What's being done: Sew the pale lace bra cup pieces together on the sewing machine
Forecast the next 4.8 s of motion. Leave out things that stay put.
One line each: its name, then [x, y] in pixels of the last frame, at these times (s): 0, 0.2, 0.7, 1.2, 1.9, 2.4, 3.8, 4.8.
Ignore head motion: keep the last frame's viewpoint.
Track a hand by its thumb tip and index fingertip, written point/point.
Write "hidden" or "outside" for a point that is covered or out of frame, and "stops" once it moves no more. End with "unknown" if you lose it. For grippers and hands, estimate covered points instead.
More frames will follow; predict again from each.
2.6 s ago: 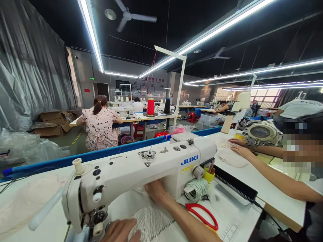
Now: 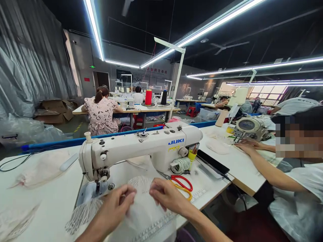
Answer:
pale lace bra cup piece: [83, 214] [83, 214] [83, 214] [83, 214] [85, 208] [93, 208] [92, 202] [92, 196]
sheer mesh cup lining piece: [143, 212] [140, 200] [130, 207] [91, 233] [81, 227] [91, 221] hidden hidden
left hand: [136, 197]/[135, 200] [134, 183]/[137, 176] [120, 190]/[130, 182] unknown
right hand: [152, 196]/[153, 200] [152, 183]/[151, 185] [140, 197]/[136, 190] [112, 207]/[110, 199] [98, 207]/[97, 207] [107, 198]/[100, 200] [100, 202]/[99, 190] [88, 222]/[97, 213]

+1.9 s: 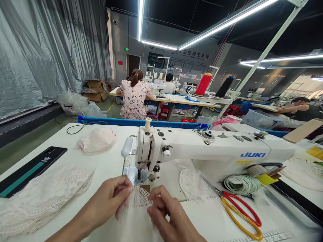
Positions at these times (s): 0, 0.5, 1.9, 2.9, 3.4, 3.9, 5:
pale lace bra cup piece: [137, 200] [138, 197] [137, 190] [139, 185] [139, 185] [138, 186] [136, 181]
sheer mesh cup lining piece: [136, 222] [139, 211] hidden hidden hidden hidden hidden
left hand: [134, 185]/[130, 197] [131, 187]/[134, 189] [129, 174]/[139, 176] [132, 196]/[138, 202] [135, 197]/[137, 206] [138, 204]/[141, 205] [134, 185]/[141, 178]
right hand: [151, 205]/[149, 204] [153, 193]/[146, 193] [143, 192]/[143, 180] [141, 216]/[145, 207] [148, 204]/[146, 208] [148, 205]/[147, 211] [139, 204]/[142, 177]

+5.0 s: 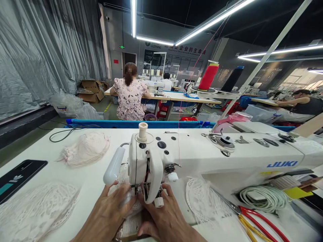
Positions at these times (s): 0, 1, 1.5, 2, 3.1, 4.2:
pale lace bra cup piece: [131, 202] [131, 192] [127, 187] [117, 232] hidden hidden
left hand: [129, 205]/[137, 196] [126, 211]/[135, 210] [129, 205]/[135, 193] outside unknown
right hand: [134, 241]/[139, 197] [139, 224]/[145, 213] [141, 212]/[148, 205] outside/[142, 216] unknown

